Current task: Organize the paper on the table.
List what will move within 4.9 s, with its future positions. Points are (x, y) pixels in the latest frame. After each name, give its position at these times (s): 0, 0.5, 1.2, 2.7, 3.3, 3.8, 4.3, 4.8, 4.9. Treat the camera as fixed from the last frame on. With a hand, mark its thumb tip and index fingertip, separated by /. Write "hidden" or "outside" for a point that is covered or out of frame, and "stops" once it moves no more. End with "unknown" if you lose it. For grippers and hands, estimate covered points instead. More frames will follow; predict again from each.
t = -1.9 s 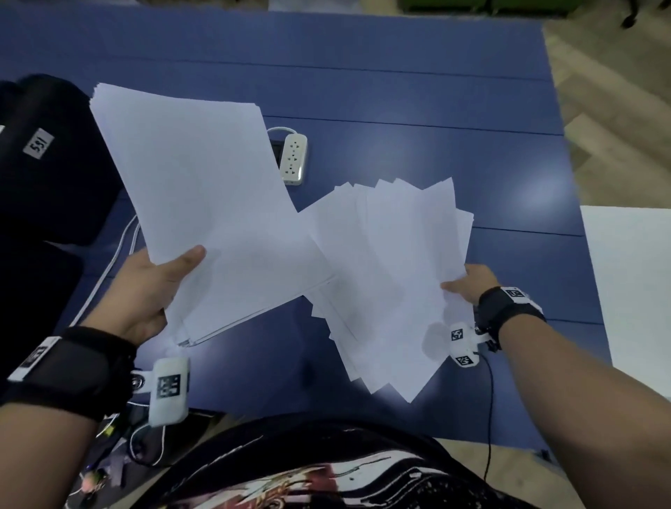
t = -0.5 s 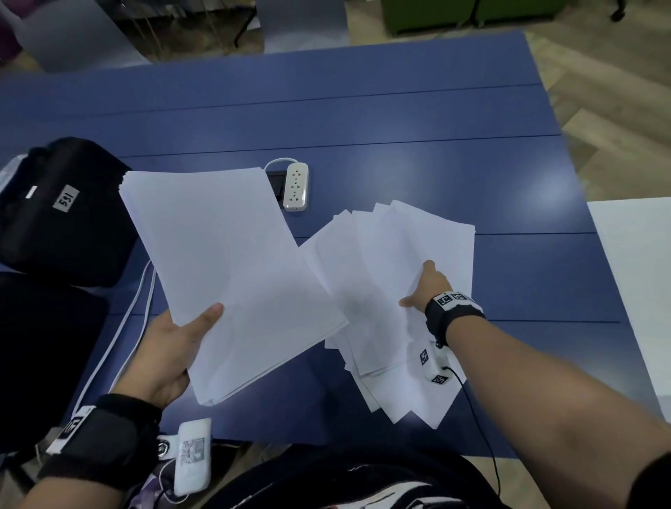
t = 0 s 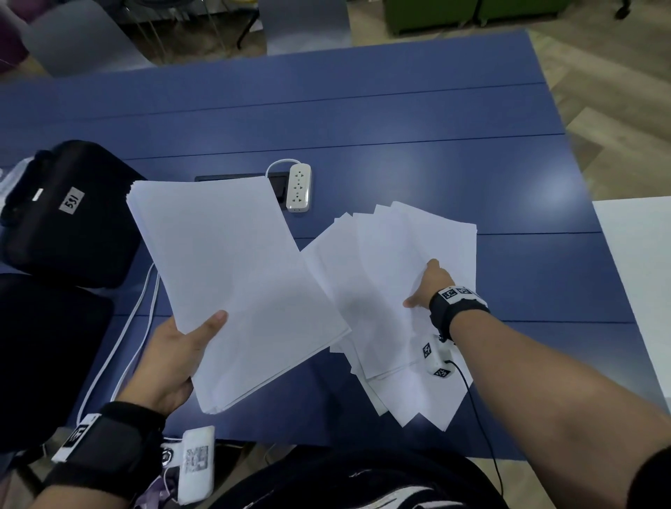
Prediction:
thick stack of white paper: (233, 285) (233, 286) (238, 289) (241, 326) (259, 325) (285, 319) (298, 316) (245, 312) (246, 314)
loose bunch of white sheets: (398, 309) (399, 309) (410, 307) (405, 286) (451, 282) (412, 313) (392, 308) (395, 283) (390, 282)
left hand: (221, 314)/(222, 303) (221, 312)/(222, 303) (227, 314)/(228, 307) (223, 352)/(222, 347) (237, 349)/(237, 344) (261, 341)/(262, 336) (274, 333)/(275, 327) (226, 335)/(227, 332) (226, 338)/(227, 333)
right hand: (406, 305)/(431, 274) (409, 302)/(428, 279) (434, 299)/(489, 294) (457, 269)/(454, 260) (485, 302)/(485, 302) (455, 298)/(456, 297) (404, 307)/(407, 298) (432, 273)/(446, 276) (414, 278)/(452, 277)

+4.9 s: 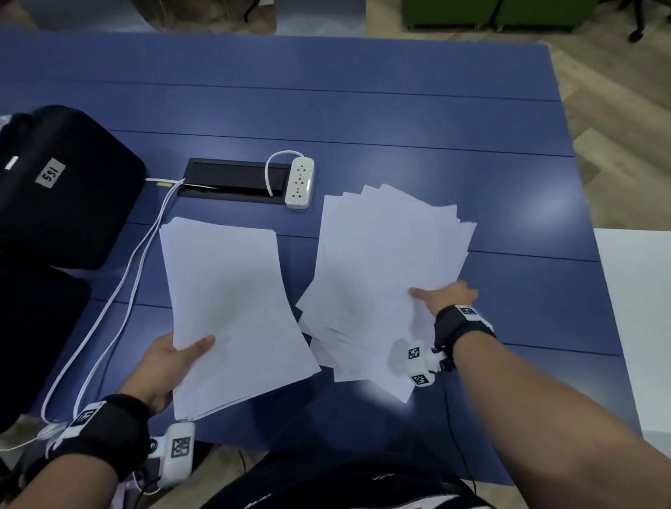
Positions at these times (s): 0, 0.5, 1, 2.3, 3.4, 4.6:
thick stack of white paper: (234, 315) (236, 323) (250, 307) (399, 286) (425, 196) (419, 282)
loose bunch of white sheets: (386, 292) (382, 291) (443, 284) (429, 243) hidden hidden
left hand: (211, 339)/(212, 334) (210, 346)/(211, 340) (226, 329)/(227, 325) (352, 249)/(359, 234) (390, 242)/(360, 197) (383, 278)/(372, 250)
right hand: (411, 290)/(449, 292) (410, 296)/(426, 295) (503, 282)/(493, 269) (484, 260)/(467, 239) (468, 262)/(477, 234) (449, 307)/(457, 290)

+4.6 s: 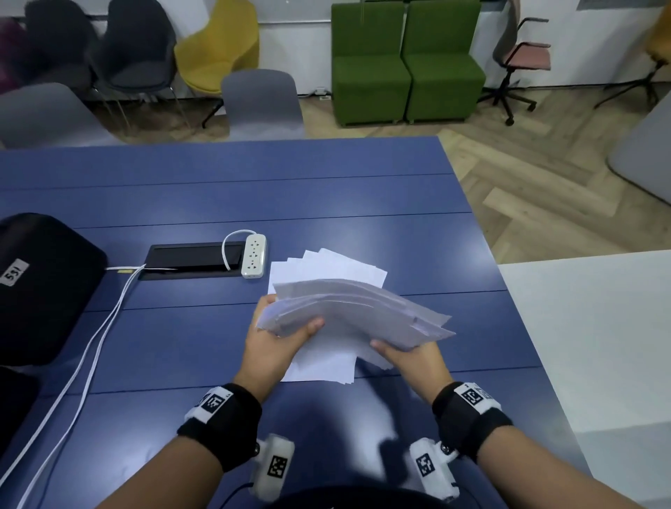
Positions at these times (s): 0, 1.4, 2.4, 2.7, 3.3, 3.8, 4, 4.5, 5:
thick stack of white paper: (349, 320) (344, 305) (337, 318) (337, 316) (336, 318) (334, 322) (335, 327) (336, 319) (321, 326)
left hand: (318, 320)/(306, 299) (300, 302)/(297, 282) (279, 268)/(267, 258) (300, 269)/(270, 256) (289, 269)/(273, 263) (298, 314)/(294, 296) (312, 323)/(290, 299) (324, 296)/(289, 250) (350, 345)/(371, 279)
right hand: (379, 340)/(382, 324) (386, 312)/(384, 299) (370, 333)/(372, 313) (370, 335)/(372, 313) (365, 338)/(370, 314) (373, 321)/(375, 330) (368, 335)/(371, 330) (363, 341)/(366, 325) (371, 331)/(365, 327)

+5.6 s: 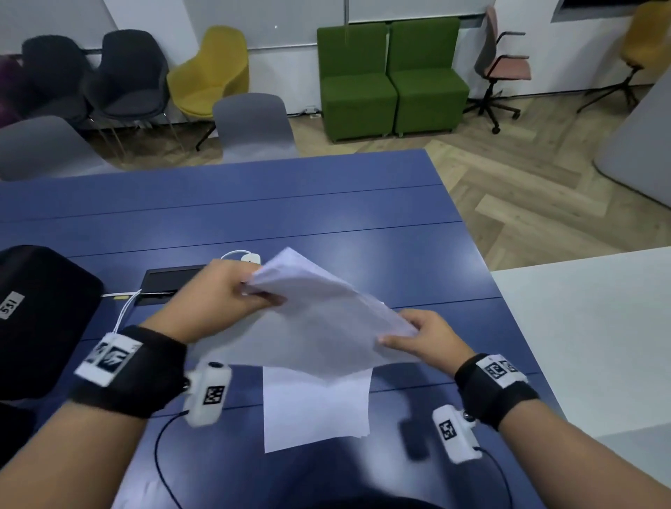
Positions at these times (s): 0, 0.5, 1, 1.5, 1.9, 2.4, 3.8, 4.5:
thick stack of white paper: (312, 320) (311, 333) (310, 356) (313, 363) (322, 359) (326, 335) (321, 349) (331, 338)
left hand: (281, 300)/(276, 300) (249, 336)/(244, 314) (240, 343)/(226, 342) (252, 332)/(241, 332) (261, 329)/(253, 331) (271, 344)/(259, 333) (370, 371)/(393, 321) (288, 337)/(277, 339)
right hand: (378, 340)/(388, 336) (381, 325)/(371, 315) (372, 367)/(375, 356) (369, 388)/(377, 364) (379, 380)/(380, 365) (379, 343)/(385, 358) (379, 380)/(381, 361) (373, 329)/(379, 325)

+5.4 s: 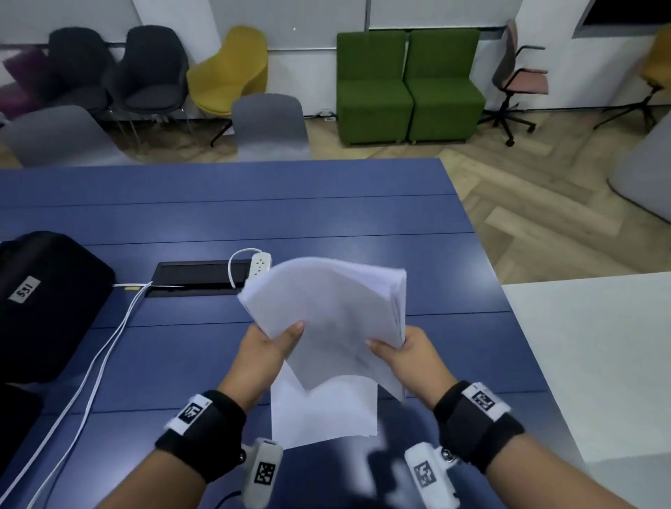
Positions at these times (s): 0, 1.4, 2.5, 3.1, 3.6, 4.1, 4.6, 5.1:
thick stack of white paper: (330, 320) (331, 337) (301, 320) (203, 362) (168, 396) (181, 402) (191, 411) (291, 377)
small fanned pile of white sheets: (326, 378) (326, 378) hidden (331, 360) (321, 364) (325, 375) (349, 379) (367, 360)
left hand: (298, 321)/(300, 309) (414, 397)/(421, 313) (272, 355)/(276, 326) (184, 390)/(185, 382) (147, 427)/(149, 418) (161, 427)/(160, 416) (173, 437)/(174, 430) (271, 377)/(279, 369)
right hand: (370, 341)/(366, 341) (386, 345)/(390, 337) (339, 277)/(338, 263) (346, 357)/(393, 357) (336, 374)/(374, 353) (345, 384)/(370, 359) (377, 376)/(375, 368) (400, 359)/(391, 342)

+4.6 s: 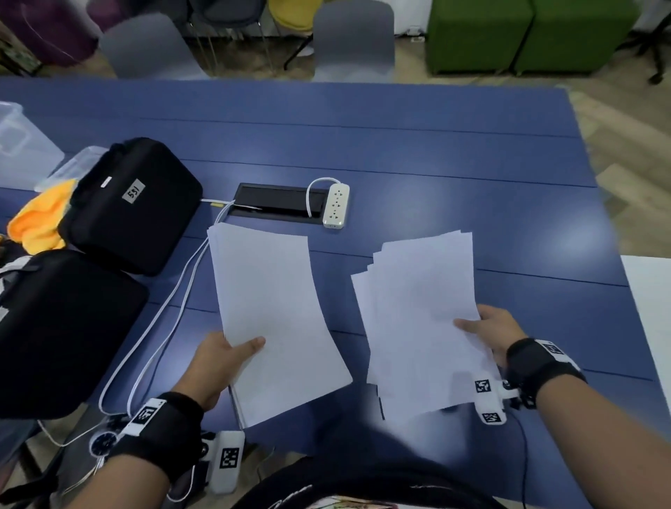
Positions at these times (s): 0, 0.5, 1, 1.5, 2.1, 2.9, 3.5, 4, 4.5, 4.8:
thick stack of white paper: (275, 322) (383, 309) (459, 315) (446, 266) (440, 282) (435, 298) (460, 259) (449, 275) (460, 281) (449, 320)
small fanned pile of white sheets: (425, 323) (458, 307) (466, 296) hidden hidden hidden hidden hidden hidden hidden
left hand: (260, 340)/(260, 335) (364, 305)/(370, 299) (418, 328)/(418, 297) (401, 277)/(393, 256) (409, 226)/(378, 219) (404, 296)/(394, 259) (417, 278)/(415, 266) (431, 267)/(401, 239) (456, 295)/(458, 264) (438, 287)/(412, 285)
right hand: (456, 326)/(455, 318) (502, 313)/(491, 294) (517, 311)/(498, 287) (484, 290)/(491, 274) (459, 307)/(468, 286) (450, 314)/(456, 310) (491, 272)/(499, 259) (473, 289)/(478, 279) (481, 283)/(476, 288) (505, 319)/(537, 310)

